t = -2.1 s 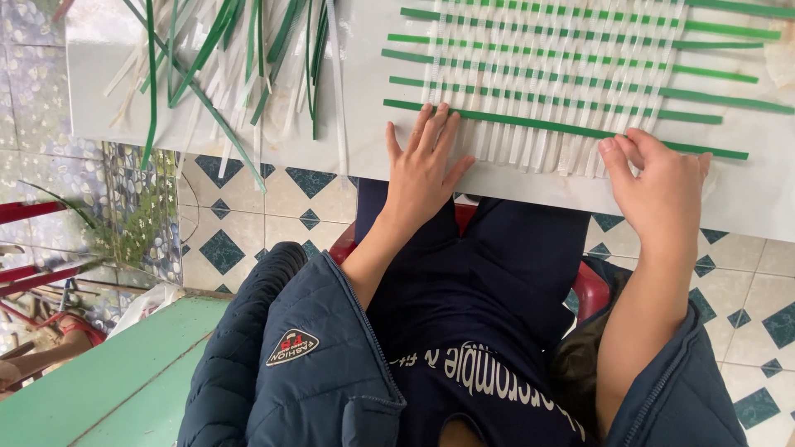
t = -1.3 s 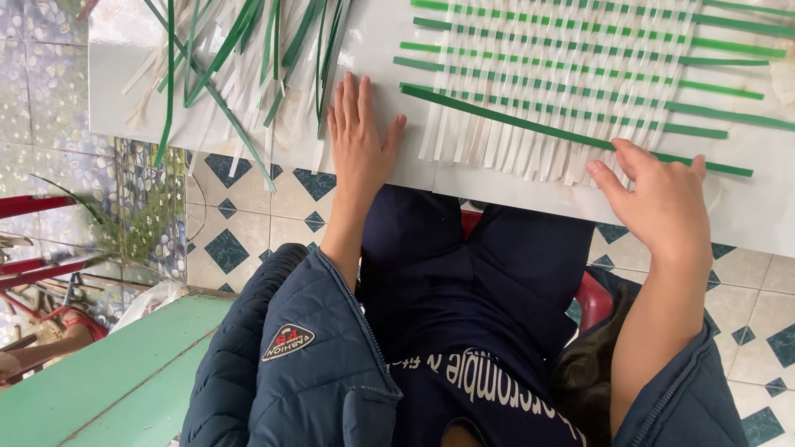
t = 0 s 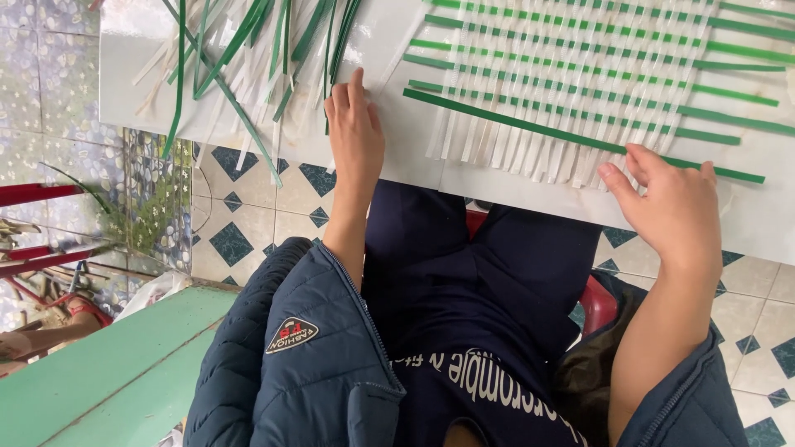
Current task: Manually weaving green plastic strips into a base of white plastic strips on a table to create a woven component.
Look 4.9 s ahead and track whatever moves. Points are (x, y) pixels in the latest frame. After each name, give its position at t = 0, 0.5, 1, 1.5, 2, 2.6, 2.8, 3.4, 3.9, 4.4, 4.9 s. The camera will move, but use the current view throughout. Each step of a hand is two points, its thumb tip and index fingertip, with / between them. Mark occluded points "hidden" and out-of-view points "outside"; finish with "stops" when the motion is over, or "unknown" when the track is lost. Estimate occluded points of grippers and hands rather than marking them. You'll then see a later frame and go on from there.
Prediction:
long green plastic strip: (583, 140) (583, 142) (586, 140) (587, 152) outside outside outside outside outside (754, 173) (738, 157)
left hand: (364, 107)/(361, 71) (333, 90)/(332, 61) (432, 96)/(427, 67) (432, 128)/(422, 148) (679, 139)/(685, 97) (653, 182)/(660, 174) (654, 175)/(666, 167) (652, 181)/(667, 172) (649, 184)/(662, 174) (646, 184)/(672, 164) (649, 186)/(671, 164)
right hand: (605, 171)/(628, 151) (604, 172)/(627, 152) (601, 169)/(624, 154) (613, 167)/(644, 138) (789, 154)/outside (737, 184)/(750, 229) (727, 178)/(736, 221) (722, 174)/(718, 213) (719, 175)/(737, 213) (749, 83)/(712, 96) (729, 73)/(696, 86)

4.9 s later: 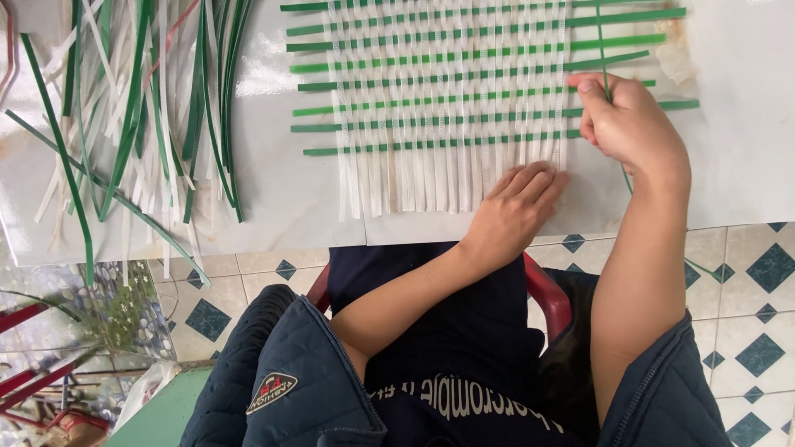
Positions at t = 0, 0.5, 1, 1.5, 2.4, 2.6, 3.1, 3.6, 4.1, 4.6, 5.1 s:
long green plastic strip: (620, 155) (739, 205) (740, 203) (741, 201) (739, 204) (746, 203) (741, 213) (729, 208) (729, 196) (728, 199) (723, 204)
left hand: (553, 196)/(564, 175) (541, 196)/(560, 180) (536, 202)/(565, 180) (537, 201)/(561, 180) (532, 202)/(564, 186) (531, 199)/(563, 186) (522, 202)/(566, 188) (531, 199)/(556, 184) (531, 195)/(550, 188) (527, 194)/(544, 183) (527, 196)/(544, 181)
right hand: (585, 82)/(565, 94) (629, 149)/(646, 175) (619, 161)/(652, 182) (618, 160)/(652, 180) (617, 166)/(652, 186) (614, 165)/(639, 188) (607, 158)/(651, 199) (594, 163)/(634, 198) (598, 164)/(646, 189) (597, 167)/(650, 196) (591, 169)/(643, 198)

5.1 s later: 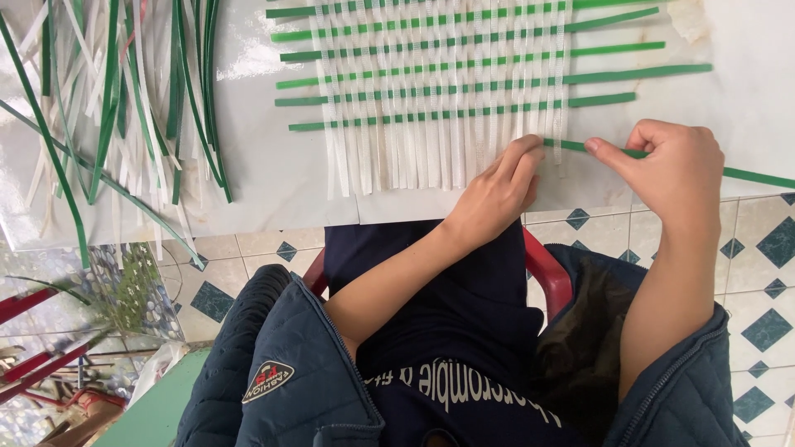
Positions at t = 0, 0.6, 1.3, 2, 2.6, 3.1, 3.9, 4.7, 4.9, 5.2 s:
long green plastic strip: (730, 174) (721, 176) (722, 173) (723, 175) (718, 171) (711, 160) (707, 159) (701, 146) (699, 138) (700, 150)
left hand: (522, 170)/(539, 153) (533, 173)/(536, 153) (539, 179)/(546, 148) (517, 182)/(532, 138) (529, 172)/(524, 141) (526, 179)/(523, 123) (508, 178)/(516, 112) (514, 184)/(517, 112) (504, 185)/(518, 117) (471, 163)/(509, 114)
right hand: (591, 140)/(645, 170) (598, 134)/(636, 173) (586, 136)/(622, 171) (584, 137)/(621, 171) (578, 141)/(613, 165) (578, 131)/(605, 150) (577, 130)/(605, 149) (598, 128)/(598, 132) (593, 150)/(590, 137) (588, 150)/(592, 143)

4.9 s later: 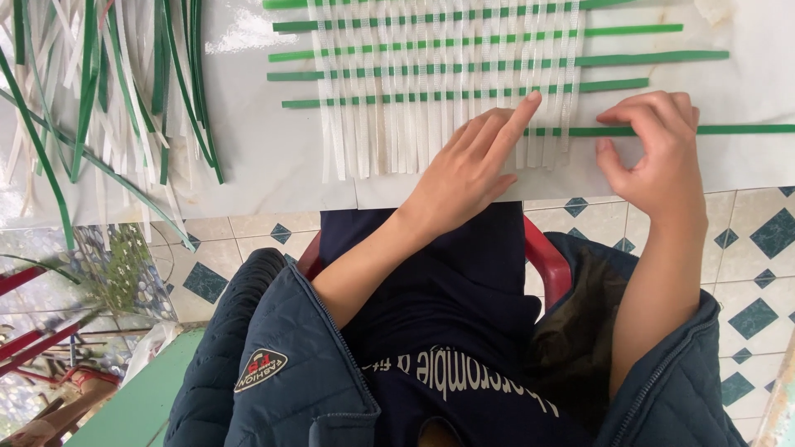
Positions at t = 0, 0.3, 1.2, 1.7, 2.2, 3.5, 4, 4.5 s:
long green plastic strip: (717, 129) (717, 141) (709, 158) (713, 159) stops
left hand: (510, 173)/(531, 102) (477, 148)/(521, 98) (494, 138)/(529, 112) (477, 147)/(528, 121) (474, 152)/(524, 126) (490, 140)/(516, 124) (485, 139)/(528, 128) (496, 146)/(519, 145)
right hand: (604, 138)/(601, 125) (598, 139)/(604, 131) (596, 138)/(602, 134) (597, 138)/(605, 137) stops

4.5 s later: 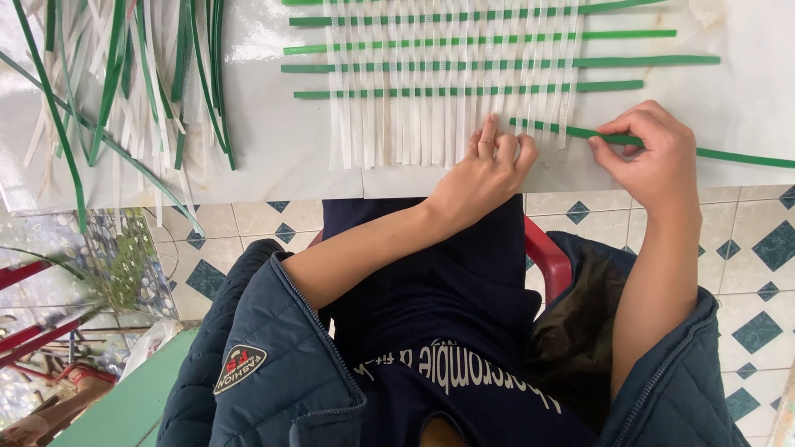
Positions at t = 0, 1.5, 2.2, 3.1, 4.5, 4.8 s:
long green plastic strip: (708, 153) (698, 156) (699, 156) (692, 143) (686, 126) (686, 126)
left hand: (497, 138)/(519, 136) (484, 148)/(506, 140) (486, 154)/(502, 149) (489, 164)/(494, 172) (487, 156)/(490, 142) (478, 142)/(494, 136)
right hand: (595, 136)/(601, 135) (591, 132)/(600, 133) (590, 138)/(606, 135) (577, 130)/(591, 131) (580, 121)/(587, 117) (580, 122)/(588, 118)

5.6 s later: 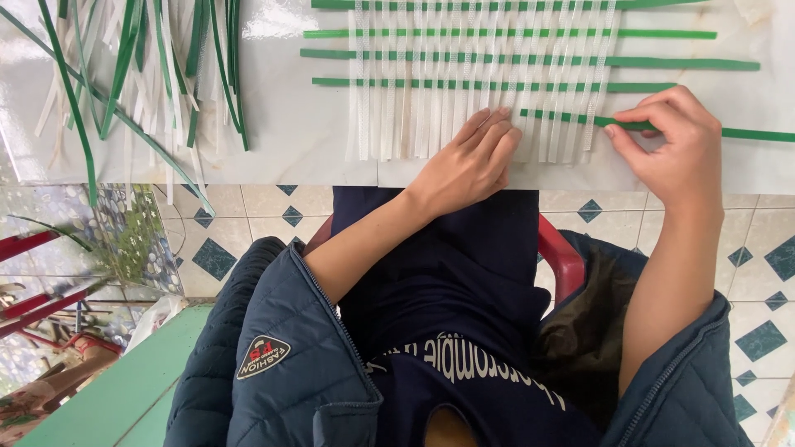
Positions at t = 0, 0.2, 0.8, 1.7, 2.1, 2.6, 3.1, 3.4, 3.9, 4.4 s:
long green plastic strip: (723, 133) (723, 133) (720, 136) (716, 136) (714, 141) stops
left hand: (500, 150)/(511, 138) (491, 148)/(509, 138) (507, 148)/(521, 124) (521, 152)/(523, 121) (509, 153)/(523, 121) (502, 159)/(519, 122) (480, 134)/(523, 105) (480, 154)/(517, 116) (484, 144)/(506, 113) (473, 138)/(516, 108)
right hand: (610, 122)/(616, 118) (616, 123)/(619, 118) (605, 127)/(620, 121) (601, 127)/(619, 123) (606, 131)/(633, 128) (611, 132)/(632, 132) (610, 132)/(629, 132) (611, 132)/(630, 132) (617, 131)/(627, 131) (605, 129)/(625, 128)

